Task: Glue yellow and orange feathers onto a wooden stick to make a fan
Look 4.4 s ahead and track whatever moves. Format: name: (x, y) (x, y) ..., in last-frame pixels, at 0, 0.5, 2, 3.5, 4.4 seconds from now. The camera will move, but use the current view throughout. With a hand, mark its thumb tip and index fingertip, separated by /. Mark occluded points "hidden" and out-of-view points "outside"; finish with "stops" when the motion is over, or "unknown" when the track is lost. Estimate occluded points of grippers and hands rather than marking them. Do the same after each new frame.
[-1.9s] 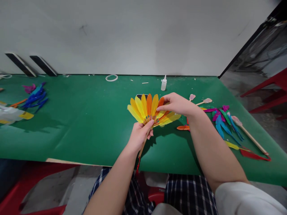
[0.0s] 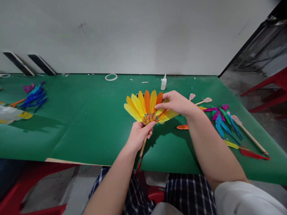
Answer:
yellow and orange feather fan on a wooden stick: (148, 115) (148, 115) (156, 131) (151, 134) (152, 134)
left hand: (155, 122)/(152, 129) (155, 122)/(152, 129) (138, 133)/(133, 125) (149, 124)/(148, 115) (147, 128)/(147, 116)
right hand: (156, 107)/(155, 107) (157, 105)/(156, 105) (169, 151)/(164, 143) (157, 138)/(156, 133) (159, 136)/(155, 135)

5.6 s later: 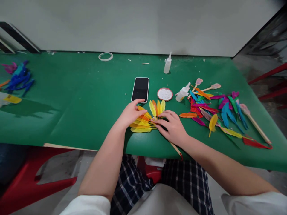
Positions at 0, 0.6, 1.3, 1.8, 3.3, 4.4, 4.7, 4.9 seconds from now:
yellow and orange feather fan on a wooden stick: (150, 121) (151, 123) (153, 124) (153, 123) (147, 128) stops
left hand: (147, 111)/(146, 101) (146, 113)/(145, 105) (153, 122)/(155, 124) (152, 122)/(155, 122) (151, 109)/(152, 102) (151, 110)/(152, 100) (146, 114)/(148, 101) (147, 112)/(150, 101)
right hand: (158, 126)/(154, 122) (157, 129)/(158, 123) (159, 133)/(160, 128) (159, 130)/(161, 129) (158, 135)/(151, 126) stops

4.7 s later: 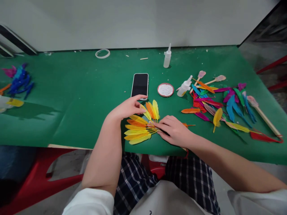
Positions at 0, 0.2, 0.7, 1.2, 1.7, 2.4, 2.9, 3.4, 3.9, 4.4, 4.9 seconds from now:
left hand: (146, 111)/(148, 98) (147, 110)/(150, 98) (148, 113)/(151, 99) (142, 121)/(141, 105) (141, 122)/(139, 106) (141, 120)/(140, 107) (142, 123)/(143, 119) (155, 134)/(152, 128) (153, 133)/(152, 133) (152, 132)/(151, 133) (152, 131)/(152, 129)
right hand: (159, 132)/(152, 124) (160, 132)/(152, 124) (160, 132)/(153, 123) (162, 125)/(158, 124) (154, 126)/(153, 125) (155, 126)/(153, 124) (155, 126)/(154, 125) (154, 125)/(155, 126) (153, 124)/(156, 127) (152, 124)/(157, 127) (154, 123)/(155, 125)

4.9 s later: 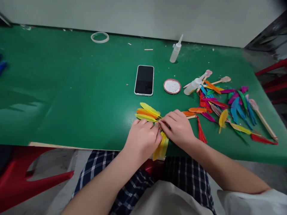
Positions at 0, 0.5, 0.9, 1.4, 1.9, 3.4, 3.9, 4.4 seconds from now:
yellow and orange feather fan on a wooden stick: (157, 125) (157, 124) (154, 121) (158, 122) (153, 116) (160, 117) (162, 119) (163, 120)
slender golden yellow feather: hidden hidden hidden hidden hidden (209, 87) (212, 83) (219, 79)
narrow lemon yellow feather: (241, 128) (241, 128) (241, 128) (241, 128) (235, 126) hidden hidden (247, 114)
left hand: (159, 130)/(158, 128) (156, 128)/(157, 121) (155, 126)/(157, 121) (167, 123)/(160, 121) (180, 121)/(175, 118) (199, 143)/(205, 133) (198, 151)/(207, 146) (199, 151)/(208, 146)
right hand: (161, 122)/(162, 123) (165, 125)/(158, 121) (162, 124)/(158, 120) (241, 134)/(238, 134) (247, 130)/(246, 130) (220, 89)/(217, 89) (217, 88)/(216, 87) (235, 77)/(231, 78)

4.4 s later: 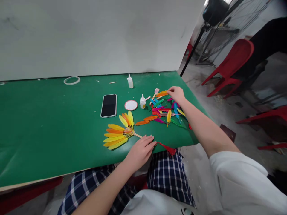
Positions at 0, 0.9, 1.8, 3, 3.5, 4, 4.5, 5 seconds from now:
slender golden yellow feather: (162, 94) (167, 109) (117, 119) (118, 118) (118, 118) (117, 118) (113, 116) (112, 116)
broad golden yellow feather: (169, 117) (169, 117) (169, 117) (168, 116) (164, 112) (129, 112) (153, 104) (153, 114)
left hand: (152, 148)/(157, 143) (147, 138)/(148, 130) (118, 119)/(119, 110) (122, 119)/(121, 111) (122, 119)/(121, 111) (118, 117)/(118, 110) (113, 114)/(111, 107) (112, 114)/(109, 107)
right hand: (168, 92)/(168, 92) (169, 103)/(164, 96) (137, 124)/(132, 121) (168, 119)/(171, 113) (164, 115)/(165, 111) (131, 115)/(131, 108) (155, 106)/(155, 107) (154, 116)/(161, 120)

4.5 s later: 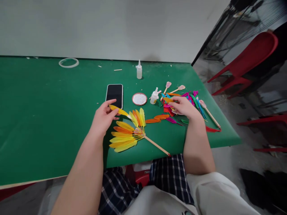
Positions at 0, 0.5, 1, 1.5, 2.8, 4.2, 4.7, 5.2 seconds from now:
slender golden yellow feather: (120, 111) (119, 110) (118, 111) (120, 111) (119, 111) (113, 112) stops
broad golden yellow feather: (169, 100) (169, 112) (169, 125) stops
orange feather: (161, 116) (161, 117) (162, 117) (159, 103) (151, 111) stops
orange feather: (152, 121) (152, 121) (152, 121) (152, 121) (154, 107) (126, 121) (130, 115) (157, 118)
left hand: (120, 109)/(117, 100) (119, 108)/(115, 99) (119, 108)/(114, 99) (119, 109)/(116, 99) (118, 108)/(115, 99) (110, 109)/(110, 101) (108, 109)/(106, 99) (111, 108)/(108, 99)
right hand: (169, 103)/(169, 104) (169, 115)/(175, 119) (167, 118)/(169, 116) (163, 109)/(164, 108) (152, 111)/(152, 111) (130, 123)/(127, 118) (136, 115)/(133, 109) (157, 111)/(158, 110)

